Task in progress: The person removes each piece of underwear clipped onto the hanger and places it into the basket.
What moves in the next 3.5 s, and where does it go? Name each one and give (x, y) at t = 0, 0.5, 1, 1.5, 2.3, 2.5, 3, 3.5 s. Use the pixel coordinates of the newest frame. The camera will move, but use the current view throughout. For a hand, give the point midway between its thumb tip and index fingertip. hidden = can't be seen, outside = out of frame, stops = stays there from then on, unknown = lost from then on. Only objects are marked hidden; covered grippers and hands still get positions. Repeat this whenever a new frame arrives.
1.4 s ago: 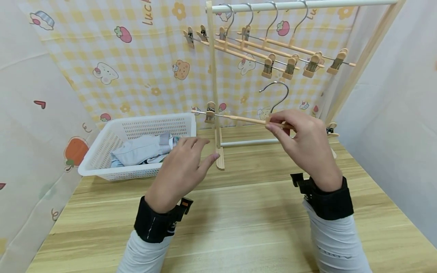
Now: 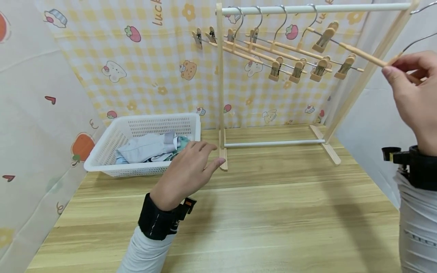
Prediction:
wooden clip hanger: (388, 65) (387, 48) (391, 41) (370, 45) (343, 49) (339, 51) (335, 50) (331, 50)
right hand: (392, 60) (393, 43) (394, 39) unknown

